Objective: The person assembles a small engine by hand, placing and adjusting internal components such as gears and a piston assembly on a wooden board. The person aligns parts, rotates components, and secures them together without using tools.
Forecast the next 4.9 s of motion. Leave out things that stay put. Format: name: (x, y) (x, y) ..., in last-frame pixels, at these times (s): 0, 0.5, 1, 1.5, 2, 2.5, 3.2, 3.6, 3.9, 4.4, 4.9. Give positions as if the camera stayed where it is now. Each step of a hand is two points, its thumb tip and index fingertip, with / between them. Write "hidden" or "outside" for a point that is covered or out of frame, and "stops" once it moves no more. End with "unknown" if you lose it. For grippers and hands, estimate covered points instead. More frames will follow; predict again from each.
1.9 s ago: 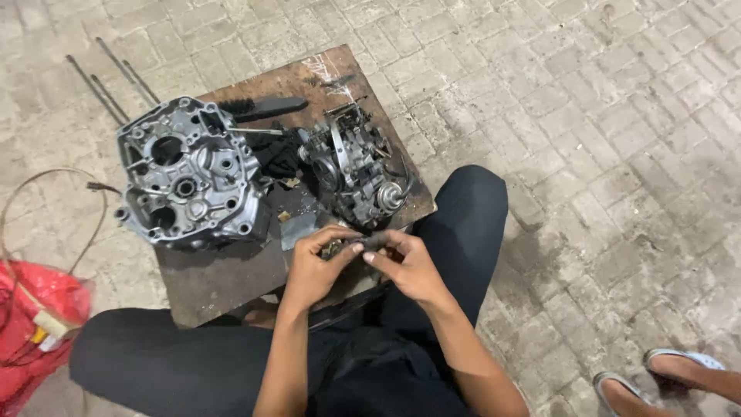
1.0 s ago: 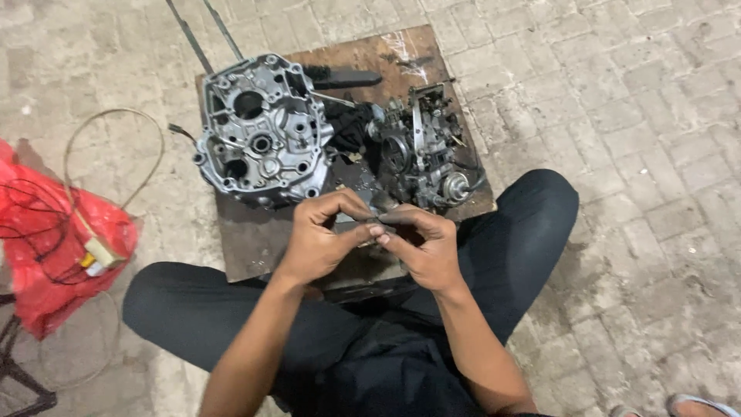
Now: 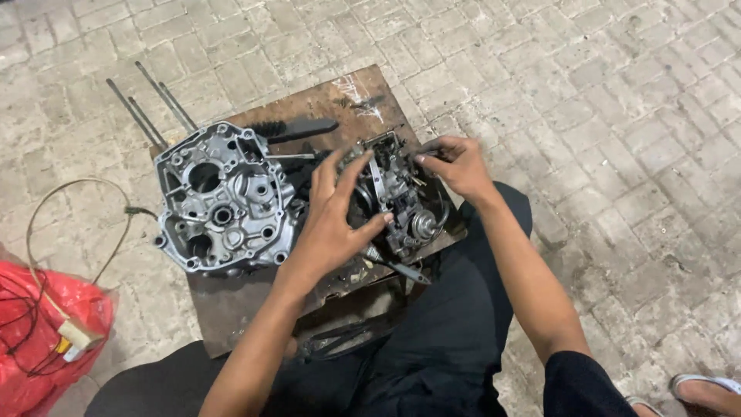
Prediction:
small folded dark gray sandpaper: (426, 152) (430, 158) (428, 147) (428, 144) (457, 137) (411, 223) (398, 227) (395, 226) (401, 228) (405, 226) (424, 154)
left hand: (391, 215)/(371, 153) (405, 192)/(366, 129) (408, 190)/(370, 129) (408, 188)/(370, 127) (410, 191)/(370, 131) (394, 223)/(396, 213) (391, 227)/(391, 225) (387, 224)/(375, 234) (391, 226)/(379, 234) (395, 226)/(388, 222) (397, 231)/(402, 205)
right hand: (422, 160)/(423, 153) (419, 161)/(423, 158) (415, 150)/(419, 145) (419, 149)/(423, 147) (456, 128)/(454, 131) (414, 219)/(419, 213) (405, 228)/(403, 232) (389, 231)/(389, 235) (413, 227)/(397, 234) (410, 236)/(407, 230) (421, 160)/(419, 155)

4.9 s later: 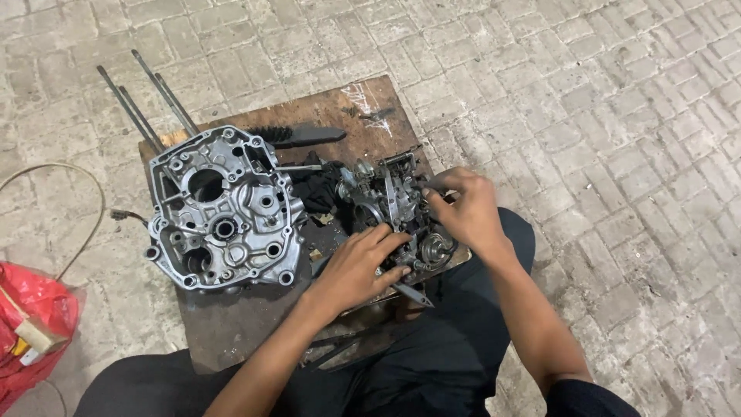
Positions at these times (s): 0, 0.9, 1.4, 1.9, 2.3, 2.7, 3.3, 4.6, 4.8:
small folded dark gray sandpaper: (433, 189) (435, 190) (434, 187) (439, 189) (440, 184) (441, 184) (442, 187) (441, 175) (434, 165)
right hand: (429, 195)/(428, 190) (433, 202)/(432, 198) (433, 195)/(434, 185) (439, 199)/(436, 189) (441, 193)/(436, 186) (445, 194)/(438, 187) (435, 194)/(435, 181) (445, 180)/(442, 183) (434, 172)/(436, 176)

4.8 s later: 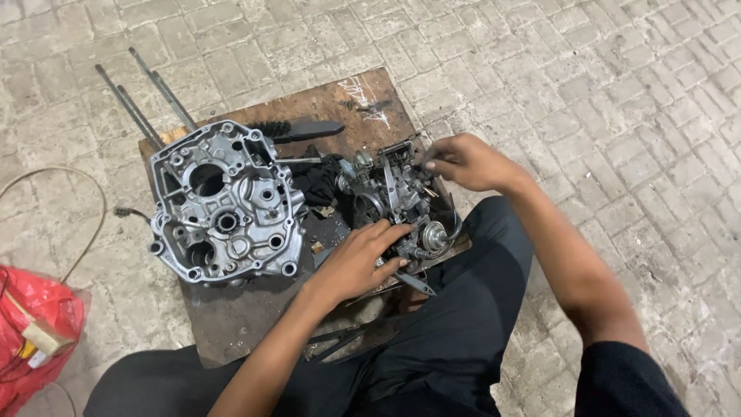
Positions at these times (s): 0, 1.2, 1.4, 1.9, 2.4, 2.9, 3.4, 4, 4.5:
small folded dark gray sandpaper: (428, 160) (435, 172) (438, 175) (438, 175) (442, 180) (443, 179) (439, 178) (438, 178) (431, 178)
right hand: (429, 167)/(431, 171) (440, 176)/(438, 177) (441, 177)/(442, 172) (440, 184)/(443, 190) (437, 188)/(437, 186) (440, 185)/(439, 184) (437, 183)/(441, 185) stops

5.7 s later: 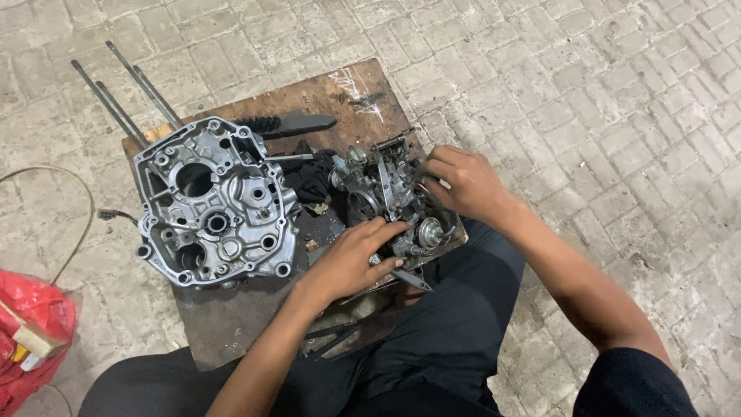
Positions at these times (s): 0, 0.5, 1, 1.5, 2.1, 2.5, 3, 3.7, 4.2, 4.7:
small folded dark gray sandpaper: (425, 171) (432, 208) (399, 232) (383, 238) (391, 239) (392, 236) (383, 230) (381, 238) (395, 244) (387, 240)
left hand: (397, 263)/(406, 226) (397, 259)/(403, 221) (394, 253)/(396, 217) (382, 245)/(388, 237) (380, 242)/(389, 236) (388, 239)/(389, 242) (389, 242)/(384, 207) (375, 242)/(378, 234) (374, 250)/(376, 249) (374, 244)/(374, 254)
right hand: (423, 177)/(428, 176) (430, 219)/(435, 210) (409, 241)/(407, 246) (403, 229)/(401, 247) (398, 237)/(401, 244) (394, 242)/(396, 233) (386, 250)/(386, 235) (397, 235)/(397, 252) (395, 247)/(398, 249) (395, 232)/(405, 252)

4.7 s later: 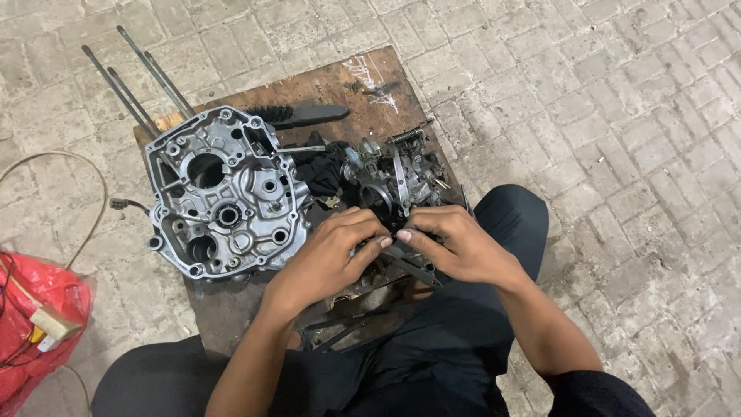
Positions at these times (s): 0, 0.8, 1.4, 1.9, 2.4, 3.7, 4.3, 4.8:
small folded dark gray sandpaper: (395, 235) (402, 242) (395, 250) (401, 248) (397, 248) (390, 234) (390, 239) (408, 251)
left hand: (382, 240)/(382, 249) (382, 248)/(388, 244) (388, 258)/(391, 249) (392, 254)/(391, 249) (390, 259)/(386, 249) (382, 234)/(388, 237) (379, 239)/(387, 234) (401, 254)/(406, 257)
right hand: (404, 228)/(414, 248) (400, 240)/(401, 248) (404, 246)/(419, 254) (406, 248)/(413, 250) (406, 250)/(410, 256) (395, 241)/(393, 219) (393, 239)/(385, 223) (407, 259)/(400, 265)

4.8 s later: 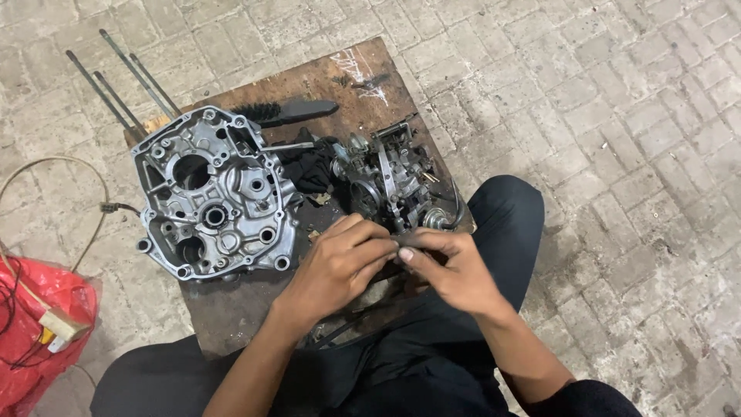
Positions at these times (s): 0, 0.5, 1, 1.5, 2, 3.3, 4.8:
small folded dark gray sandpaper: (401, 244) (413, 259) (407, 264) (403, 268) (409, 203) (404, 176) (413, 167)
left hand: (391, 248)/(397, 251) (404, 267)/(408, 270) (397, 268)/(401, 258) (386, 274)/(396, 271) (398, 221)/(374, 169) (383, 206)/(384, 191) (383, 206)/(383, 194)
right hand: (400, 252)/(393, 258) (414, 267)/(410, 268) (411, 267)/(405, 261) (407, 266)/(403, 267) (410, 197)/(412, 197) (405, 181)/(411, 181) (407, 172)/(413, 172)

